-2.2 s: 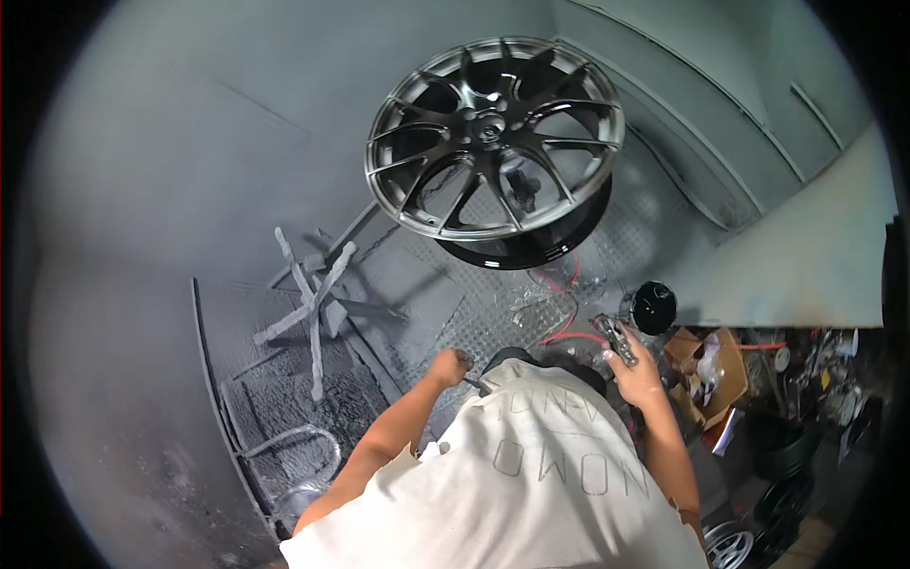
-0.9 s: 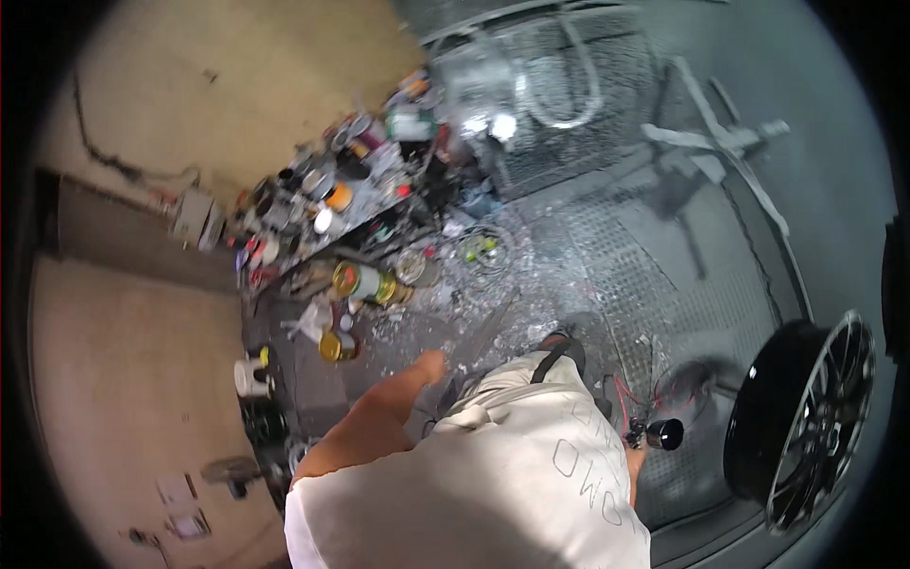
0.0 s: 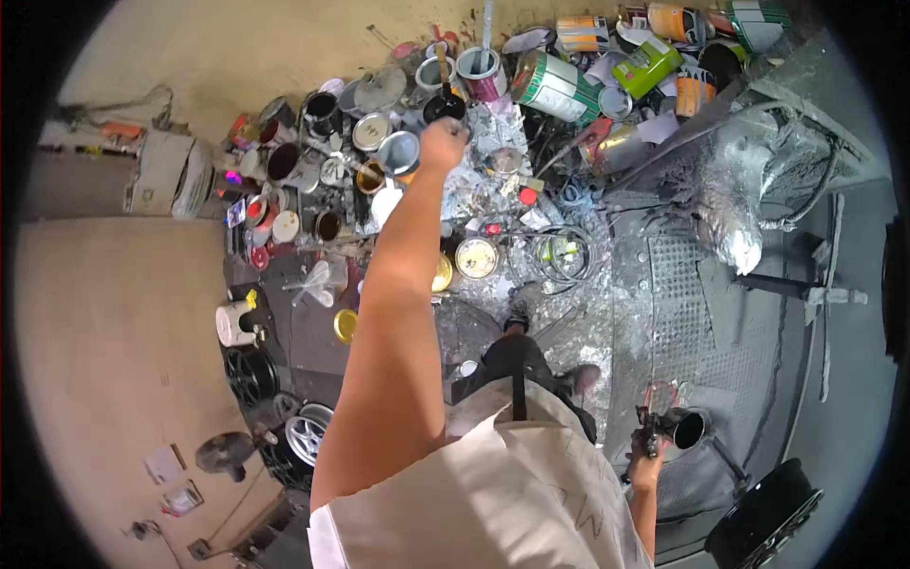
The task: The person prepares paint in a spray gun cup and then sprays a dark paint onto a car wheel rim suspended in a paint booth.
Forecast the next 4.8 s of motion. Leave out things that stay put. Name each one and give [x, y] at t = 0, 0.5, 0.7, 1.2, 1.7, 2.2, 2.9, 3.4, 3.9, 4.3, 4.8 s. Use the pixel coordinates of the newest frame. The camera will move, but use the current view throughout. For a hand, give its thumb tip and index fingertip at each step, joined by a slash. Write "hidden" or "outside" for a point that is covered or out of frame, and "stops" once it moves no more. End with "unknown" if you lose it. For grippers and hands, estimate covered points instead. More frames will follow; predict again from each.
spray gun with black cup: [661, 430] [652, 450] [644, 439] [653, 411] [645, 409] [649, 412] [652, 400] [650, 420] [628, 317] [635, 282] [675, 331]
mixing cup of black paint: [446, 114] [446, 114] [446, 114] [446, 114] [446, 114] [446, 114] [451, 115] [450, 105] [535, 135] [664, 254] [730, 361]
wooden stirring stick: [444, 74] [440, 64] [447, 65] [435, 88] [433, 89] [434, 90] [403, 124] [411, 108] [468, 106] [663, 209] [767, 359]
left hand: [470, 130]/[466, 130] [453, 62]/[436, 57] [449, 65]/[440, 59] [445, 93]/[442, 85] [440, 93]/[436, 89] [439, 95]/[434, 94] [474, 135]/[425, 123] [469, 120]/[431, 101] [529, 171]/[510, 116] [596, 270]/[672, 223] [658, 344]/[753, 343]
right hand: [635, 443]/[640, 434] [622, 461]/[627, 455] [614, 451]/[620, 446] [623, 430]/[632, 416] [618, 429]/[624, 416] [619, 430]/[626, 419] [623, 419]/[630, 407] [620, 439]/[628, 424] [615, 352]/[623, 324] [629, 339]/[630, 307] [649, 383]/[654, 358]

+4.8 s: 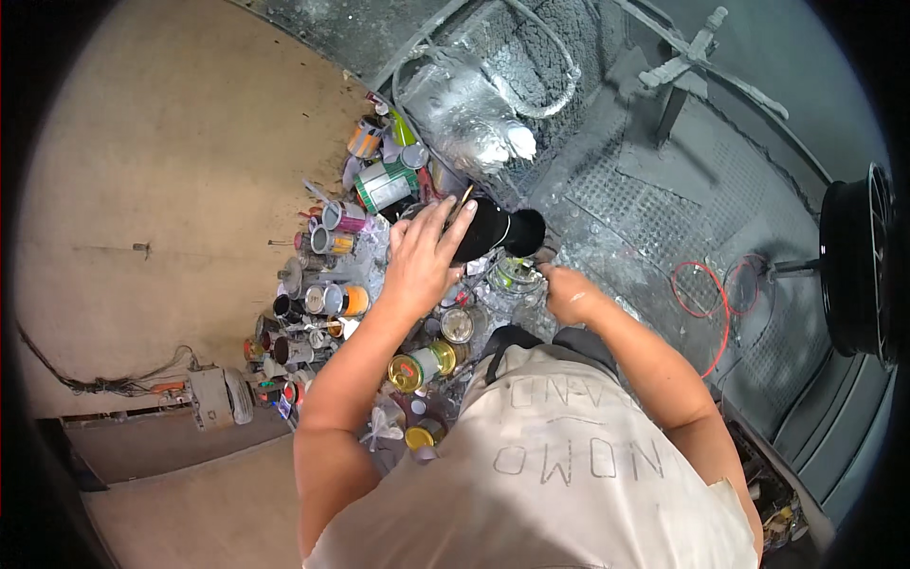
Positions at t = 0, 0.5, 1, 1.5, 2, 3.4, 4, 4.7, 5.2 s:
spray gun with black cup: [532, 245] [531, 267] [542, 284] [593, 292] [560, 300] [769, 334] [878, 378] hidden hidden
mixing cup of black paint: [479, 229] [458, 250] [362, 263] [343, 261] [346, 266] hidden hidden hidden hidden
wooden stirring stick: [462, 202] [400, 209] [329, 260] [319, 269] [328, 294] hidden hidden hidden hidden
left hand: [456, 272]/[470, 204] [479, 279]/[447, 229] [386, 272]/[362, 259] [365, 261]/[339, 260] [417, 278]/[411, 274] [714, 293]/[717, 282] [719, 203]/[715, 199] [786, 198]/[776, 208] [812, 181]/[810, 196]
right hand: [554, 295]/[544, 275] [541, 307]/[530, 285] [533, 319]/[530, 301] [569, 317]/[569, 303] [528, 322]/[540, 320] [747, 335]/[759, 321] [874, 365]/[872, 369] unknown

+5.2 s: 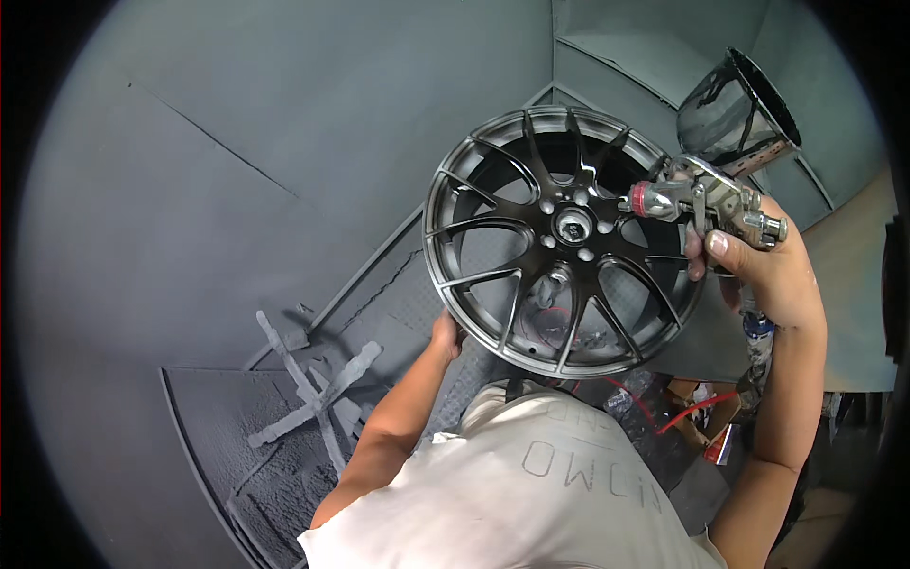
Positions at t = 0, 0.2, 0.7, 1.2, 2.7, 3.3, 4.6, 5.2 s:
spray gun with black cup: [711, 182] [699, 145] [683, 148] [684, 132] [685, 117] [616, 143] [632, 182] [655, 129]
left hand: [449, 304]/[466, 306] [450, 297]/[466, 299] [446, 301]/[463, 302] [452, 309]/[466, 307] [470, 336]/[476, 330] [495, 347]/[500, 344] [486, 342]/[491, 335] [496, 347]/[504, 344]
right hand: [707, 236]/[691, 199] [690, 190]/[684, 177] [681, 200]/[669, 182] [675, 175]/[669, 166] [670, 157]/[663, 136] [615, 201]/[595, 154] [628, 241]/[610, 180] [644, 173]/[635, 149]

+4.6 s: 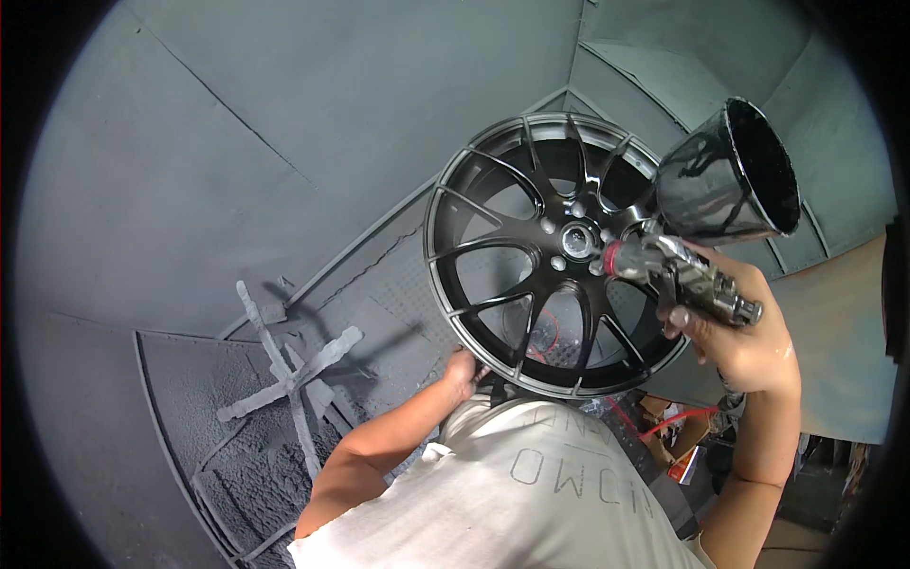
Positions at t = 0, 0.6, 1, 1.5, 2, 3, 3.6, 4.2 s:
spray gun with black cup: [691, 253] [719, 198] [743, 193] [711, 237] [718, 195] [806, 272] [795, 411] [748, 443]
black car wheel rim: [572, 250] [573, 250] [574, 250] [575, 249] [579, 248] [552, 240] [561, 237] [569, 238]
left hand: [477, 349]/[483, 343] [487, 355]/[495, 353] [472, 341]/[479, 338] [465, 332]/[471, 328] [498, 382]/[503, 374] [442, 282]/[446, 284] [566, 405]/[573, 397] [544, 380]/[546, 378]
right hand: [678, 315]/[666, 240] [699, 241]/[692, 209] [720, 231]/[714, 198] [699, 289]/[684, 229] [694, 238]/[687, 201] [790, 299]/[790, 283] [778, 451]/[784, 420] [732, 493]/[743, 456]

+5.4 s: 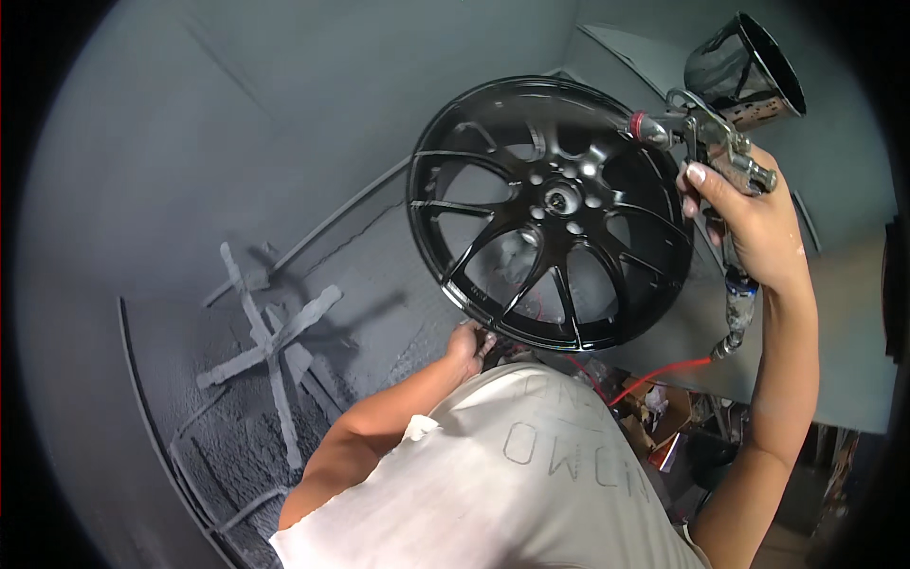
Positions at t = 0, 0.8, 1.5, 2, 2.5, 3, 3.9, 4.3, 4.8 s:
spray gun with black cup: [711, 128] [795, 359] [821, 325] [822, 328] [826, 323] [779, 345] [794, 354] [749, 428] [779, 414]
black car wheel rim: [555, 209] [540, 208] [539, 211] [536, 209] [538, 206] [546, 207] [546, 205] [537, 204] [534, 201]
left hand: [481, 322]/[484, 320] [452, 274]/[471, 283] [457, 304]/[478, 313] [406, 240]/[429, 234] [427, 267]/[440, 270] [424, 235]/[436, 242] [450, 305]/[468, 304] [471, 324]/[489, 327] [463, 317]/[483, 323]
right hand: [692, 169]/[694, 178] [773, 396]/[788, 368] [801, 354]/[802, 334] [802, 352]/[803, 334] [808, 350]/[806, 342] [765, 390]/[762, 370] [768, 385]/[770, 364] [727, 469]/[733, 421] [754, 443]/[766, 410]

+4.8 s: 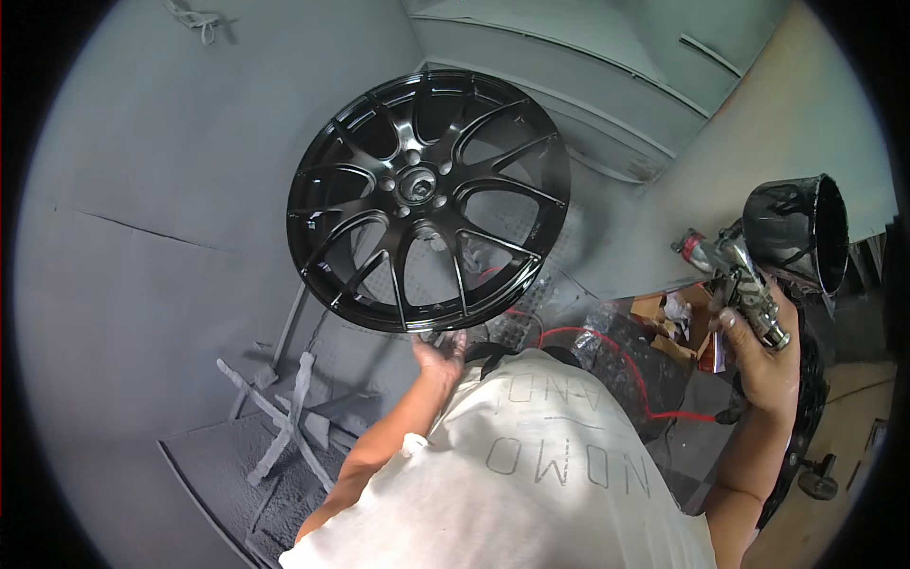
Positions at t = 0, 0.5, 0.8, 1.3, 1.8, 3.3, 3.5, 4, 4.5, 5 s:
spray gun with black cup: [744, 267] [724, 281] [716, 294] [707, 296] [727, 277] [707, 291] [696, 301] [696, 301] [726, 283] [671, 312]
left hand: [412, 327]/[438, 324] [369, 315]/[388, 307] [402, 327]/[424, 323] [379, 319]/[398, 313] [409, 326]/[432, 323] [376, 315]/[394, 313] [355, 314]/[372, 305] [409, 329]/[430, 327] [362, 319]/[381, 308] [382, 327]/[402, 316]
right hand: [724, 319]/[726, 271] [707, 337]/[701, 293] [698, 343]/[702, 284] [689, 350]/[683, 288] [700, 325]/[709, 273] [687, 342]/[688, 281] [677, 357]/[673, 293] [674, 356]/[673, 295] [699, 328]/[711, 276] [659, 373]/[651, 303]

